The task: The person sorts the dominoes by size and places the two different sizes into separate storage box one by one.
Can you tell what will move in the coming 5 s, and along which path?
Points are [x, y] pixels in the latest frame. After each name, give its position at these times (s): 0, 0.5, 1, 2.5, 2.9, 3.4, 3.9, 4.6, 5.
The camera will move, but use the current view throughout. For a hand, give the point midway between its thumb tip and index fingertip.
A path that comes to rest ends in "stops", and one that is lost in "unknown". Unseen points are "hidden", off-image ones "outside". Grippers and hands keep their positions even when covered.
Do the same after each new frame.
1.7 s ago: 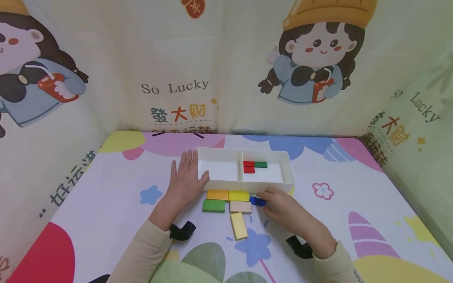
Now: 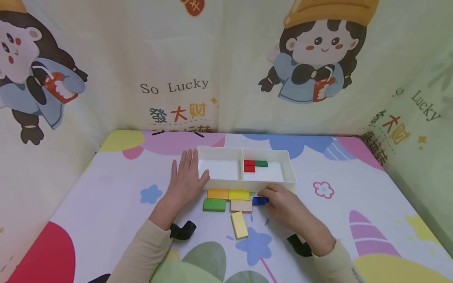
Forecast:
small blue domino: [260, 201] [263, 196] [265, 196] [266, 173] [265, 171] [263, 170] stops
right hand: [262, 203] [265, 200] [267, 200] [268, 176] [266, 174] [265, 172] [263, 172] [267, 172] [267, 184]

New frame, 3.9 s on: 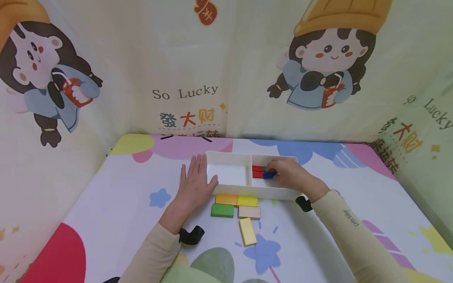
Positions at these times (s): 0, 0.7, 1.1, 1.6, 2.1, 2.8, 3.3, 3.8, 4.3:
large beige wooden domino: [249, 212] [249, 212] [249, 212] [249, 212] [249, 212] [247, 209] [248, 210] [258, 212] [259, 212]
right hand: [271, 177] [276, 177] [276, 189] [267, 195] [260, 203] [250, 213] [250, 216] [259, 216] [259, 215]

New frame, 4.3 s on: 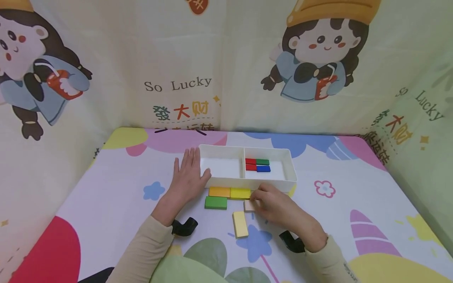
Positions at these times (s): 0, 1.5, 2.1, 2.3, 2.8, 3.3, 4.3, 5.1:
large beige wooden domino: [253, 205] [252, 187] [241, 167] [238, 164] [231, 158] [227, 161] [227, 164] [230, 164]
right hand: [252, 208] [254, 191] [242, 171] [239, 167] [230, 162] [225, 163] [224, 164] [238, 168]

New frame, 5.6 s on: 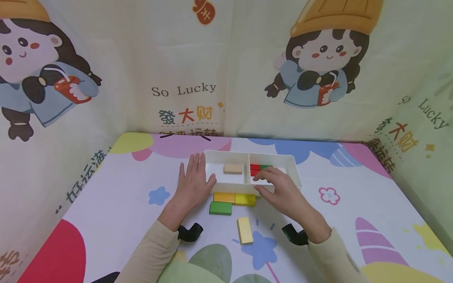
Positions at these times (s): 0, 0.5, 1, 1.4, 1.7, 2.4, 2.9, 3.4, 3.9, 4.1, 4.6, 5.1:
right hand: [254, 187] [272, 187] [291, 169] stops

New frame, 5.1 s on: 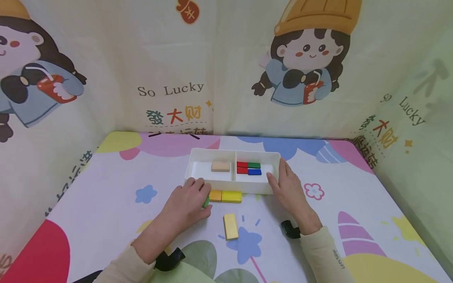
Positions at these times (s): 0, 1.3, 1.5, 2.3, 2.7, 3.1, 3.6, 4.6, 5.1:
large light green domino: [205, 202] [212, 165] [213, 166] [223, 169] [228, 170] [228, 169] [223, 173] stops
left hand: [206, 202] [213, 166] [214, 164] [225, 171] [231, 172] [232, 171] [227, 169] [236, 216] [239, 230]

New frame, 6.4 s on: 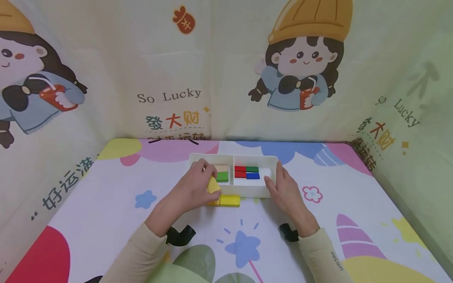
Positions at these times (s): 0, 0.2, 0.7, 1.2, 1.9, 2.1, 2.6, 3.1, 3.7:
large pale yellow domino: [213, 186] [215, 179] [211, 173] [212, 176] [206, 176] [208, 176] [213, 176] stops
left hand: [217, 187] [218, 180] [214, 175] [213, 180] [208, 181] [210, 181] [214, 180] [214, 179] [213, 173]

